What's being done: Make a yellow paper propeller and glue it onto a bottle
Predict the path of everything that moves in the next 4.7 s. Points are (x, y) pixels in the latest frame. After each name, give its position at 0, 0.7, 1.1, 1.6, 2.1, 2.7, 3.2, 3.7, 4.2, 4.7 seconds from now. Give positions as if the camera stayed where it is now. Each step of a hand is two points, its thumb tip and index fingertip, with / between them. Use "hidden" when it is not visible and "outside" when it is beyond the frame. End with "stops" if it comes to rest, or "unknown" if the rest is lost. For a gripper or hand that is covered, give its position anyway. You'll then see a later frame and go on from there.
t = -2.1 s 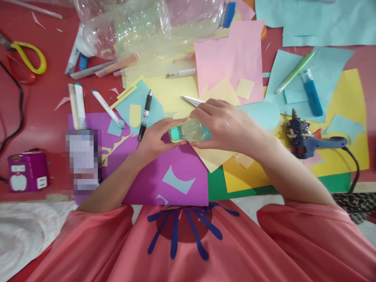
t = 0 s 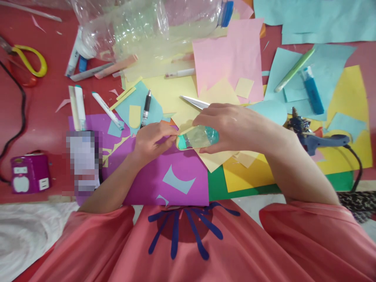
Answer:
plastic bottle wrapped in light blue paper: (210, 136) (211, 136) (216, 129) (216, 128) (215, 129) (211, 126) (208, 127) (205, 128) (204, 128) (211, 124)
pale yellow paper strip: (177, 142) (179, 143) (178, 134) (177, 134) (177, 134) (176, 129) (175, 130) (176, 131) (175, 132) (173, 125)
left hand: (176, 137)/(180, 137) (178, 137)/(181, 138) (175, 129)/(180, 128) (175, 130)/(177, 129) (177, 131)/(175, 131) (181, 140)/(174, 137) (179, 134)/(175, 138) (174, 132)/(171, 139) (172, 129)/(169, 138) (180, 132)/(171, 131)
right hand: (193, 147)/(195, 131) (194, 146)/(195, 132) (199, 139)/(192, 119) (197, 140)/(191, 118) (196, 140)/(194, 121) (195, 133)/(188, 109) (193, 132)/(193, 117) (192, 132)/(192, 119) (191, 132)/(191, 118) (189, 133)/(190, 106)

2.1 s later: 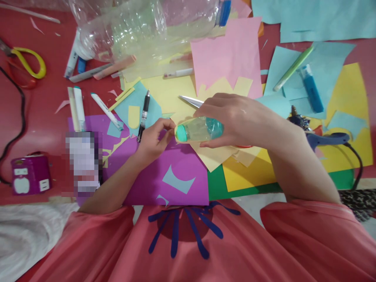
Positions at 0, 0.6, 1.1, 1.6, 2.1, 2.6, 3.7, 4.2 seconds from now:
plastic bottle wrapped in light blue paper: (214, 128) (210, 125) (207, 126) (204, 128) (203, 128) (210, 123) (207, 126) (203, 127)
pale yellow paper strip: (176, 134) (175, 129) (174, 129) (175, 131) (175, 131) (172, 125) stops
left hand: (176, 131)/(174, 131) (180, 139)/(174, 137) (178, 134)/(174, 138) (173, 132)/(170, 139) (171, 129)/(169, 138) (179, 132)/(170, 131) (173, 132)/(168, 141) (172, 122)/(167, 126)
right hand: (195, 139)/(193, 121) (195, 133)/(187, 108) (192, 132)/(192, 116) (191, 131)/(191, 119) (190, 131)/(190, 118) (188, 133)/(189, 106) (188, 134)/(190, 114) (191, 130)/(190, 116)

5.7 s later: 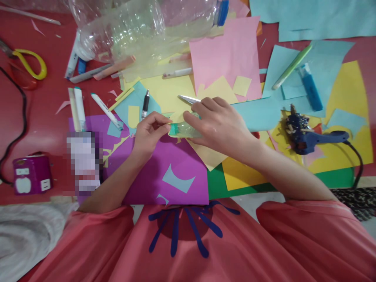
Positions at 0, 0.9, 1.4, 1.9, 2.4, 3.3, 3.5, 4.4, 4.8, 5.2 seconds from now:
plastic bottle wrapped in light blue paper: (197, 130) (202, 124) (200, 124) (230, 133) (229, 134) (229, 106) (222, 73) (244, 89) (244, 77) (244, 77)
pale yellow paper strip: (170, 131) (170, 119) (168, 120) (166, 131) (166, 133) (161, 129) (164, 129) (178, 127) (182, 125) (186, 133)
left hand: (172, 124)/(165, 126) (175, 124)/(172, 113) (171, 126)/(170, 112) (150, 122)/(166, 106) (158, 122)/(157, 103) (155, 113)/(164, 111) unknown
right hand: (191, 126)/(187, 121) (185, 127)/(185, 112) (185, 129)/(185, 114) (181, 136)/(176, 133) (179, 136)/(175, 132) (187, 121)/(177, 96) (200, 94)/(194, 68) (279, 65)/(262, 71) (218, 94)/(208, 98) (156, 97)/(151, 107)

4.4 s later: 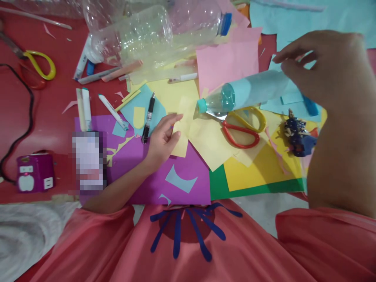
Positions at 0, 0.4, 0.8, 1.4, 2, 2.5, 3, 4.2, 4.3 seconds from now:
plastic bottle wrapped in light blue paper: (247, 92) (248, 81) stops
pale yellow paper strip: (183, 128) (187, 126) (189, 134) (191, 134) (189, 131) (199, 134) (185, 130) (196, 131) (195, 132)
black pen: (149, 118) (149, 118) (147, 119) hidden (236, 121) (237, 130) (228, 136) (229, 132) (228, 136)
left hand: (181, 132)/(183, 117) (184, 136)/(184, 116) (184, 141)/(187, 120) (191, 144)/(189, 122) (193, 145)/(184, 119) (195, 148)/(191, 123) (172, 129)/(174, 111) (194, 141)/(191, 120) (196, 146)/(191, 121)
right hand: (281, 71)/(264, 76) (222, 96)/(212, 101) (162, 99)/(155, 108) (208, 90)/(221, 79) (215, 112)/(205, 115) (215, 117)/(204, 116) (205, 126)/(199, 121) (208, 128)/(206, 116) (206, 129)/(203, 119)

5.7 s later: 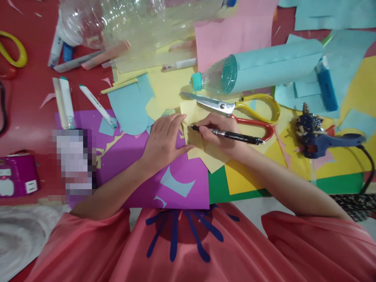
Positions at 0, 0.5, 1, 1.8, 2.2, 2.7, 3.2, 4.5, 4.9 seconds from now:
black pen: (226, 134) (226, 134) (232, 131) (228, 136) (231, 135) (234, 135) (240, 134) (230, 137) (235, 135)
left hand: (196, 147)/(187, 117) (196, 147)/(187, 117) (196, 149)/(187, 116) (196, 147)/(187, 117) (195, 146)/(187, 117) (196, 145)/(186, 117) (196, 146)/(186, 117) (190, 142)/(187, 117) (192, 142)/(187, 117)
right hand: (197, 130)/(198, 132) (196, 131)/(197, 135) (199, 130)/(201, 137) (201, 129)/(201, 133) (204, 126)/(205, 131) (207, 126)/(208, 132) (210, 126)/(213, 134) (200, 135)/(201, 141) (203, 133)/(205, 140)

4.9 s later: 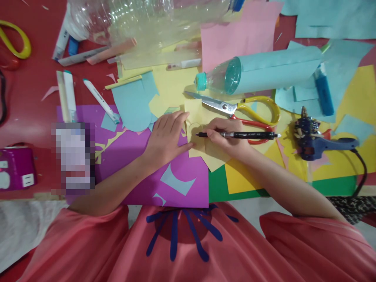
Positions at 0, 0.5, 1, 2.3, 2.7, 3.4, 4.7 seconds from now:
right hand: (205, 132)/(207, 139) (205, 133)/(208, 140) (208, 132)/(213, 140) (209, 131)/(215, 140) (211, 130)/(219, 139) (205, 125)/(201, 126) (199, 135)/(200, 140)

